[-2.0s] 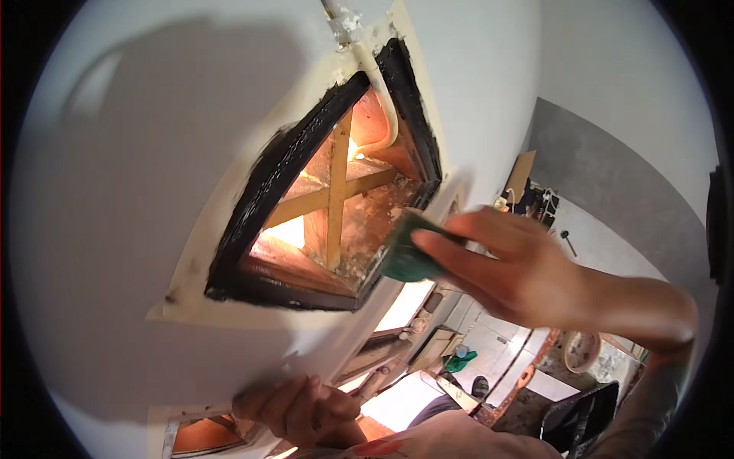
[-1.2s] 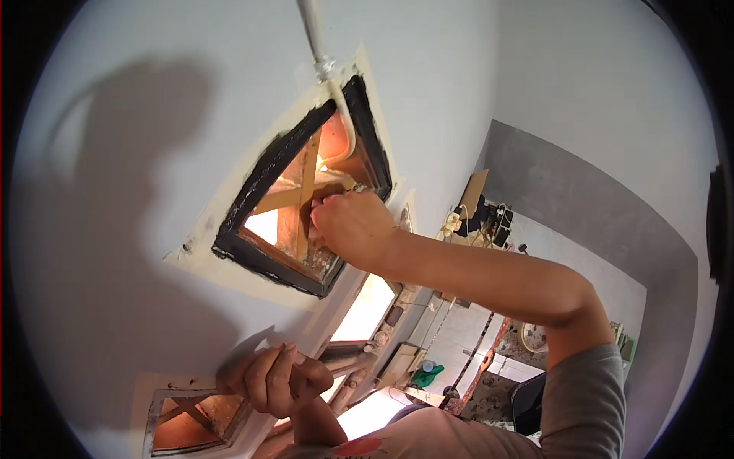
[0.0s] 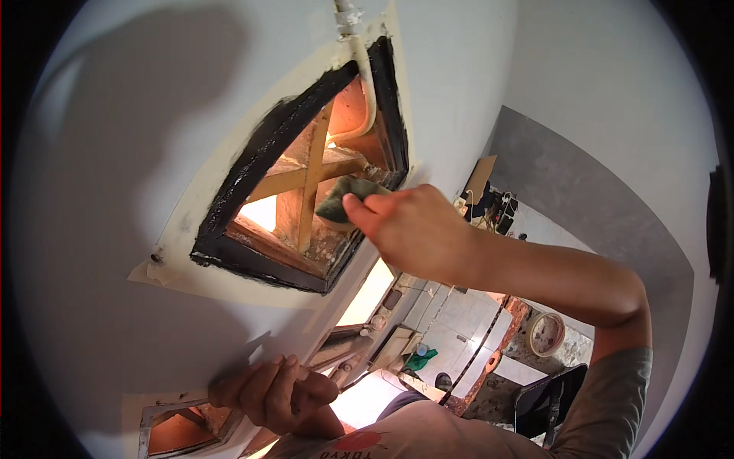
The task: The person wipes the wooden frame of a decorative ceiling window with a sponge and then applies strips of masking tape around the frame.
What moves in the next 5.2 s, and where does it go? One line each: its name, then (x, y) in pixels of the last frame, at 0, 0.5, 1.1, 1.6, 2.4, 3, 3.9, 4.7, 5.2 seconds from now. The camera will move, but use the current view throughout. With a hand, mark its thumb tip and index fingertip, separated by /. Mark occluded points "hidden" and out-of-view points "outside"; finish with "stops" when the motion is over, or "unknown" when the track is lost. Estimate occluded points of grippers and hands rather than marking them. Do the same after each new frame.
green and yellow sponge: (346, 200) (361, 190) (314, 138) hidden hidden hidden (297, 138) (333, 110) (325, 138)
left hand: (295, 369)/(293, 368) (295, 369)/(290, 363) (301, 364)/(300, 361) (294, 366)/(293, 354) (296, 357)/(293, 346) (289, 348)/(292, 336) (294, 344)/(296, 336) (286, 335)/(292, 334) (289, 333)/(295, 334)
right hand: (381, 231)/(357, 201) (384, 225)/(372, 192) (346, 172)/(328, 151) (300, 179)/(311, 161) (323, 175)/(321, 152) (292, 166)/(283, 153) (334, 166)/(301, 131) (330, 141)/(335, 128) (330, 179)/(324, 157)

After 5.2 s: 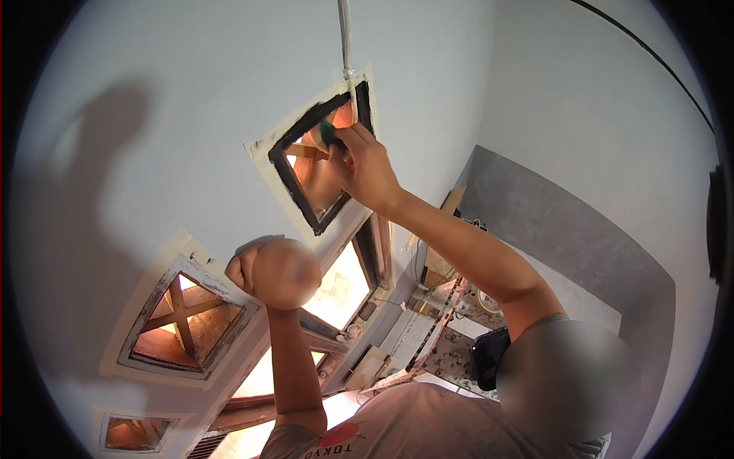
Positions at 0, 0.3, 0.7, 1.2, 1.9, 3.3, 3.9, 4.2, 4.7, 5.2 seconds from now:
green and yellow sponge: (327, 133) (304, 166) (305, 165) (297, 167) (326, 159) (321, 145) (314, 150) stops
left hand: (289, 253)/(293, 252) (285, 254)/(289, 251) (286, 257)/(290, 252) (288, 249)/(290, 250) (286, 257)/(289, 248) (287, 275)/(282, 271) (292, 264)/(289, 257) stops
right hand: (327, 156)/(325, 143) (321, 194)/(313, 177) (317, 191)/(298, 172) (309, 184)/(308, 179) (345, 170)/(331, 158) (335, 160)/(328, 150) (326, 169)/(318, 156) (333, 164)/(321, 151) (327, 159)/(321, 159) (333, 170)/(326, 165)

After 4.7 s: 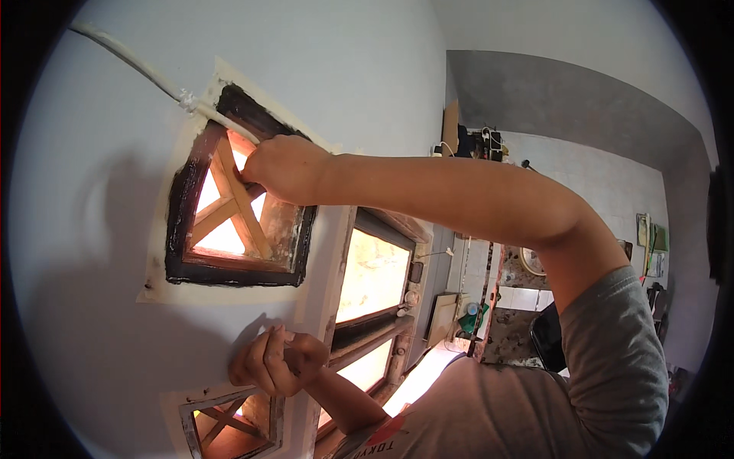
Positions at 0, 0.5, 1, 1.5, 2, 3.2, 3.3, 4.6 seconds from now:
green and yellow sponge: (252, 182) (250, 182) (262, 172) (264, 173) (296, 181) (660, 247) (644, 243) hidden
roll of masking tape: (533, 259) (533, 259) (533, 259) (533, 259) (533, 259) (533, 259) (533, 259) (581, 262)
left hand: (286, 338)/(283, 327) (289, 341)/(286, 331) (289, 337)/(288, 326) (288, 337)/(287, 328) (287, 332)/(288, 325) (465, 340)/(462, 303) (461, 343)/(464, 305) (568, 297)/(573, 290)
right hand: (269, 184)/(265, 186) (284, 190)/(275, 188) (294, 181)/(281, 178) (289, 174)/(266, 169) (328, 174)/(299, 177) (664, 262)/(667, 249) (648, 264)/(654, 250) (615, 301)/(641, 255)

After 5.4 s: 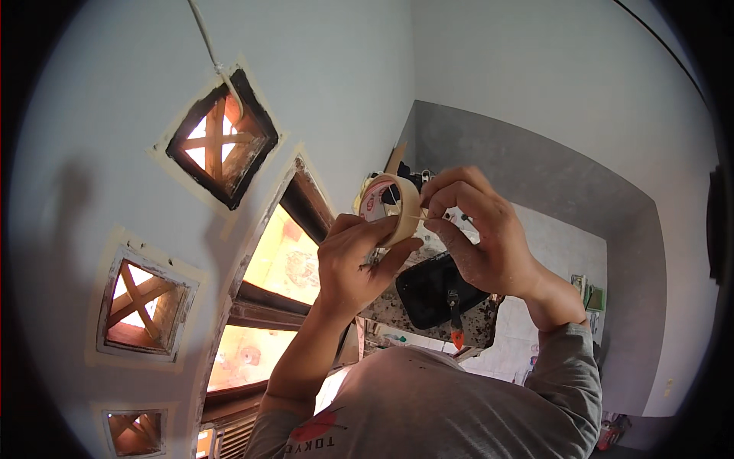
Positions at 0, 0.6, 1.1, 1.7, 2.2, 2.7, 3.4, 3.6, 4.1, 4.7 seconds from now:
roll of masking tape: (389, 209) (398, 232) (382, 273) (329, 257) (344, 217) (339, 190) (380, 210) (401, 213) (413, 237) (403, 241)
strip of masking tape: hidden (441, 207) (460, 217) (432, 201) (392, 234) (389, 211) (467, 150) (478, 162) (450, 167) (318, 175)
left hand: (412, 241)/(401, 217) (405, 252)/(397, 245) (395, 284)/(393, 237) (350, 244)/(347, 247) (352, 221)/(345, 220) (341, 192)/(335, 188) (402, 229)/(410, 207) (410, 237)/(414, 224) (411, 261)/(418, 253) (288, 151)/(331, 136)
right hand: (437, 224)/(435, 212) (497, 177)/(496, 171) (521, 164)/(522, 158) (497, 170)/(520, 141) (443, 160)/(464, 97) (363, 201)/(360, 193) (451, 123)/(446, 117) (465, 140)/(459, 111) (440, 126)/(433, 108) (320, 135)/(317, 125)

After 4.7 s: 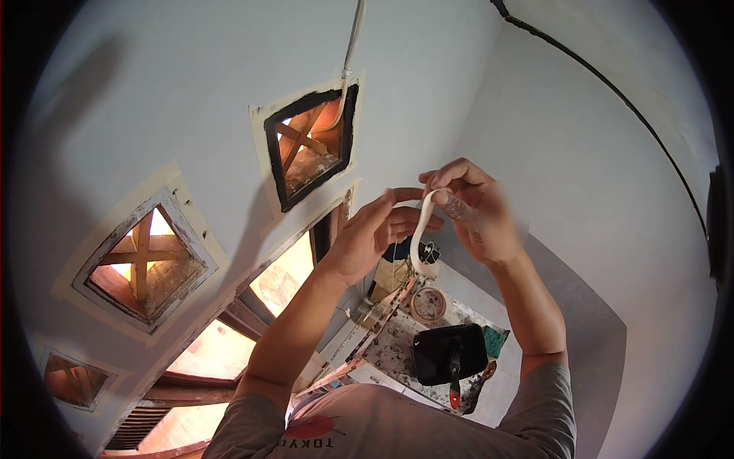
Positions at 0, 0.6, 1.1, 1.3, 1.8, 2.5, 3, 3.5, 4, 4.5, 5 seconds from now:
strip of masking tape: (420, 229) (380, 169) (373, 149) (373, 145) (389, 128) (372, 111) (356, 124) (347, 146) (369, 132) stops
left hand: (391, 192)/(426, 196) (362, 169)/(379, 164) (365, 155)/(366, 151) (364, 152)/(364, 147) (329, 136)/(330, 131) (325, 139)/(324, 144) (337, 159)/(336, 135) (332, 170)/(343, 143) (345, 145)/(343, 146) (335, 138)/(338, 142) (334, 138)/(337, 142)
right hand: (437, 197)/(438, 187) (391, 166)/(397, 144) (381, 148)/(388, 125) (389, 140)/(387, 130) (397, 125)/(395, 116) (381, 109)/(380, 104) (364, 119)/(362, 108) (369, 131)/(370, 121) (386, 125)/(388, 119) (378, 118)/(383, 118) (386, 122)/(390, 122)

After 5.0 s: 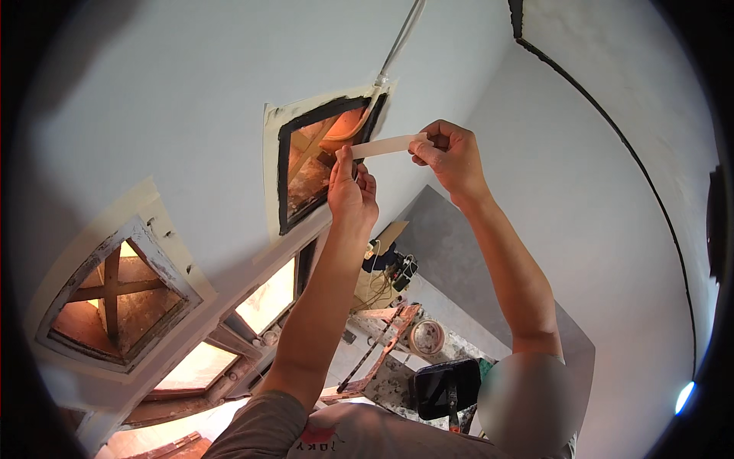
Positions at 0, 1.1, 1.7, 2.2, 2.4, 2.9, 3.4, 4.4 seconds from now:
strip of masking tape: (384, 146) (435, 222) (470, 186) (476, 208) (471, 213) (456, 194) (397, 136) (398, 151)
left hand: (343, 148)/(345, 153) (423, 194)/(420, 188) (410, 189)/(360, 127) (405, 167)/(360, 111) (411, 170)/(365, 113) (376, 161)/(353, 138) (358, 137)/(347, 134) (364, 135)/(340, 125)
right hand: (410, 141)/(414, 141) (474, 245)/(434, 174) (457, 179)/(455, 185) (470, 203)/(467, 208) (467, 207)/(464, 212) (445, 181)/(443, 179) (382, 121)/(381, 124) (375, 125)/(360, 122)

